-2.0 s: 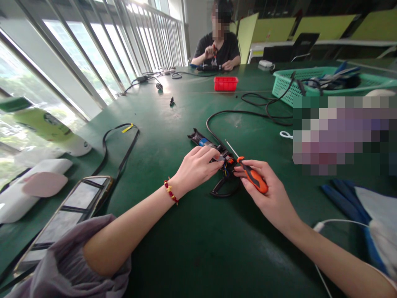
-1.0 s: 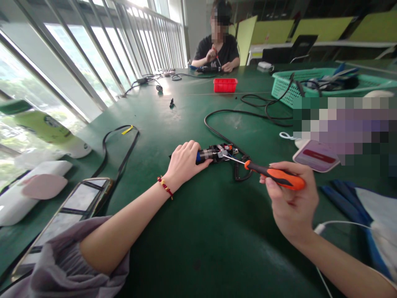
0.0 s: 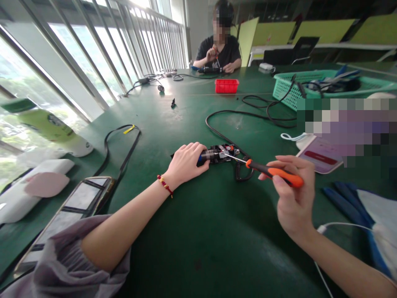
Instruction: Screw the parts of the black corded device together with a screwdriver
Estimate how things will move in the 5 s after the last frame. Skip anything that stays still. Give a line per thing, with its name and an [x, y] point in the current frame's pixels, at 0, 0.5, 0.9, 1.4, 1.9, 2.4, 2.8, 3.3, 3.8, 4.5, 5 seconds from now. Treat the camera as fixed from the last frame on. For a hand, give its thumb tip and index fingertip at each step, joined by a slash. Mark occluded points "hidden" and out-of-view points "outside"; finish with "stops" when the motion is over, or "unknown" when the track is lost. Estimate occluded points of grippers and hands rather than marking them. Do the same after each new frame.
orange and black screwdriver: [265, 170] [265, 181] [265, 182] [265, 181] [268, 171] [264, 182] [266, 178] [265, 181] [267, 174] [265, 181] [269, 171]
right hand: [272, 175]/[276, 162] [263, 180]/[269, 169] [261, 180]/[269, 168] [261, 180]/[268, 170] [261, 181]/[278, 165] [260, 180]/[274, 164] [260, 181]/[274, 165] [259, 179]/[266, 170] [261, 180]/[272, 168] [260, 179]/[266, 171] [262, 181]/[278, 165]

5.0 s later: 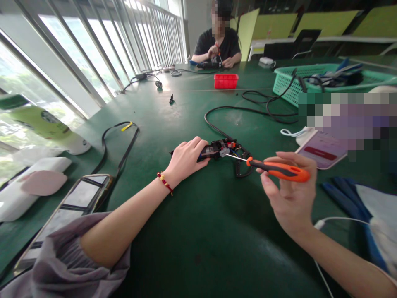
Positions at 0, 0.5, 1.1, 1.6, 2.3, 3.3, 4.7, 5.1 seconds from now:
orange and black screwdriver: [268, 167] [266, 178] [262, 181] [238, 196] [236, 198] [252, 173] [249, 173] [249, 174]
black corded device: [208, 151] [208, 151] [208, 151] [181, 158] [125, 143] [211, 157] [207, 157] [207, 157]
left hand: [208, 157]/[207, 147] [207, 158]/[206, 148] [206, 158]/[208, 148] [189, 164]/[185, 161] [128, 152]/[115, 140] [213, 163]/[213, 152] [154, 166]/[162, 167] [191, 187]/[200, 184]
right hand: [261, 176]/[277, 161] [259, 176]/[272, 162] [253, 185]/[255, 178] [236, 203]/[224, 194] [233, 205]/[222, 198] [245, 180]/[240, 167] [243, 182]/[237, 169] [243, 182]/[237, 169]

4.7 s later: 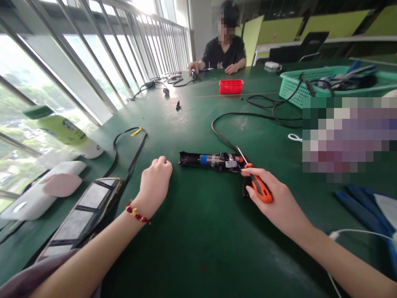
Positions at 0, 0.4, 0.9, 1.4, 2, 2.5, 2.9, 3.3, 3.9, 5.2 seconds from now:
orange and black screwdriver: [256, 180] [256, 180] [255, 179] [251, 180] [251, 180] [249, 184] [258, 179] [258, 178] [252, 179] [275, 164]
black corded device: [213, 162] [212, 162] [212, 162] [210, 162] [212, 162] [213, 156] [212, 155] [212, 155] [212, 155] [215, 149]
small black screw: [159, 150] [159, 150] [159, 150] [159, 150] [159, 150] [159, 150] [184, 164] [211, 179] hidden hidden
left hand: [162, 171]/[169, 171] [197, 192]/[205, 189] [205, 188]/[209, 185] [215, 167]/[217, 167] [219, 169]/[221, 166] [201, 168]/[219, 158] [207, 185]/[213, 183] [207, 179]/[210, 179] [225, 166]/[226, 167] [226, 158]/[220, 145]
right hand: [250, 189]/[243, 175] [250, 189]/[243, 175] [248, 189]/[243, 175] [243, 190]/[239, 176] [244, 191]/[240, 177] [244, 194]/[236, 178] [251, 187]/[246, 173] [248, 186]/[246, 173] [246, 190]/[242, 174] [272, 167]/[269, 162]

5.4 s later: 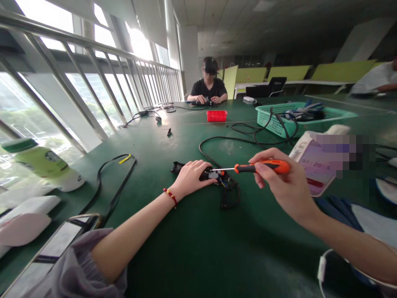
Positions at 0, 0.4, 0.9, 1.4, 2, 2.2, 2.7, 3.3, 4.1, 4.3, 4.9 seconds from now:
orange and black screwdriver: [253, 168] [250, 162] [244, 165] [234, 153] [229, 152] [230, 159] [229, 160] [228, 156] [226, 151] [229, 157] [227, 155]
right hand: [255, 165]/[253, 169] [249, 157]/[250, 162] [243, 161]/[244, 166] [234, 156]/[234, 147] [228, 153]/[228, 150] [225, 152]/[238, 158] [221, 151]/[237, 161] [220, 148]/[234, 157] [228, 153]/[229, 149] [223, 149]/[241, 156] [227, 156]/[232, 157]

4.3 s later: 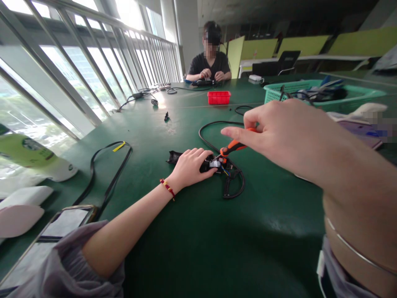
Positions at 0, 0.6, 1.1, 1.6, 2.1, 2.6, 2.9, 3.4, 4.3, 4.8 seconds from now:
orange and black screwdriver: [234, 144] [232, 142] [233, 141] [230, 137] [230, 138] [236, 140] [233, 133] [228, 132] [234, 146] [228, 155]
right hand: [227, 134]/[249, 143] [232, 143]/[238, 144] [231, 140]/[233, 135] [227, 133]/[227, 116] [224, 130]/[226, 123] [232, 126]/[238, 133] [235, 136]/[231, 124] [235, 135]/[226, 120] [232, 138]/[237, 130] [221, 142]/[258, 153]

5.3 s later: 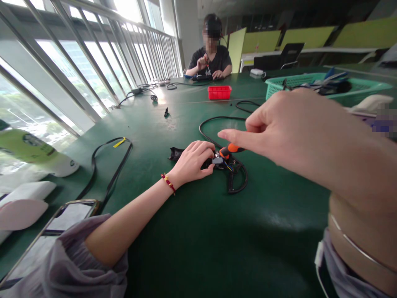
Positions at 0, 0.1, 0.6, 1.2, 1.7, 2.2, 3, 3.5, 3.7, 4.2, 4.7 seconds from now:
orange and black screwdriver: [230, 150] [231, 137] [230, 135] [232, 135] [234, 137] [234, 138] [232, 133] [231, 135] [234, 140] stops
right hand: [223, 136]/[264, 148] [228, 137]/[251, 142] [228, 134]/[244, 133] [227, 128]/[248, 133] [228, 125]/[252, 137] [230, 126]/[253, 139] [230, 132]/[242, 130] [230, 133]/[242, 133] [226, 133]/[248, 144] [227, 137]/[250, 146] [231, 136]/[258, 147]

